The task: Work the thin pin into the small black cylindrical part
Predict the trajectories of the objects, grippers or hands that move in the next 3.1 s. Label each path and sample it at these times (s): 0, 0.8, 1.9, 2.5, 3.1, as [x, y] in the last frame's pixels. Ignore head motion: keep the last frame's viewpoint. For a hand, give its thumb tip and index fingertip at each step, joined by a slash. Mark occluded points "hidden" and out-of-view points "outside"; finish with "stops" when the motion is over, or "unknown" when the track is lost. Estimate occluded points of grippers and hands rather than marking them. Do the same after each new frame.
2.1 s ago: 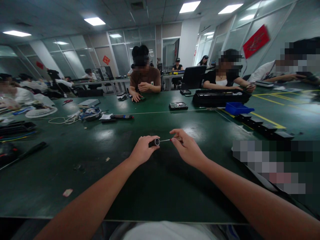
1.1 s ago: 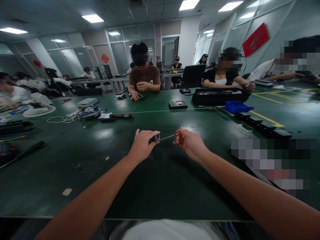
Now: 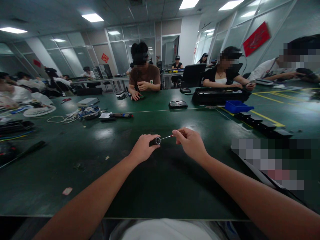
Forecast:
small black cylindrical part with silver rim: [156, 141] [155, 141] [155, 141] [155, 142] [164, 147]
thin metal pin tool with red handle: [169, 137] [169, 138] [170, 137] [171, 137] [175, 133]
left hand: [159, 145]/[161, 137] [158, 145]/[161, 137] [158, 145]/[160, 137] [158, 146]/[159, 139] [172, 152]/[170, 146]
right hand: [173, 131]/[173, 137] [175, 132]/[169, 133] [179, 127]/[177, 131] [177, 128]/[176, 134] [184, 124]/[181, 129]

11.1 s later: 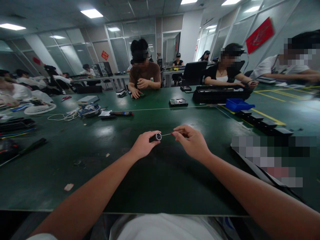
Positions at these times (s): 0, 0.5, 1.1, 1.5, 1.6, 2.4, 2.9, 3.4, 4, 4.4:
right hand: [174, 133]/[174, 134] [175, 133]/[172, 130] [172, 135]/[170, 132] [173, 135]/[170, 130] [174, 133]/[170, 132] [180, 124]/[180, 128] [176, 128]/[177, 132] [176, 130]/[174, 134] [176, 129]/[172, 128] [174, 131]/[172, 130]

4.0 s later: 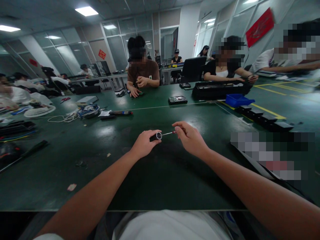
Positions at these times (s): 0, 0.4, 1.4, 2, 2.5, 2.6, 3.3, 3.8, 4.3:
right hand: [176, 127]/[172, 126] [173, 129]/[171, 128] [175, 128]/[175, 126] [178, 123]/[178, 126] [175, 125]/[179, 133] [174, 126]/[181, 136] [174, 131]/[170, 127] [175, 131]/[171, 125] [177, 125]/[176, 127]

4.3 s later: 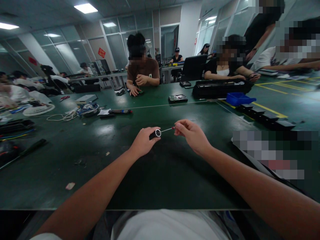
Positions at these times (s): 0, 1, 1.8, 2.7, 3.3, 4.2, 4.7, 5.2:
right hand: [177, 123]/[176, 125] [176, 124]/[174, 127] [177, 124]/[174, 127] [175, 125]/[173, 128] [175, 126]/[172, 131] [175, 129]/[171, 128] [181, 121]/[179, 126] [178, 123]/[176, 126]

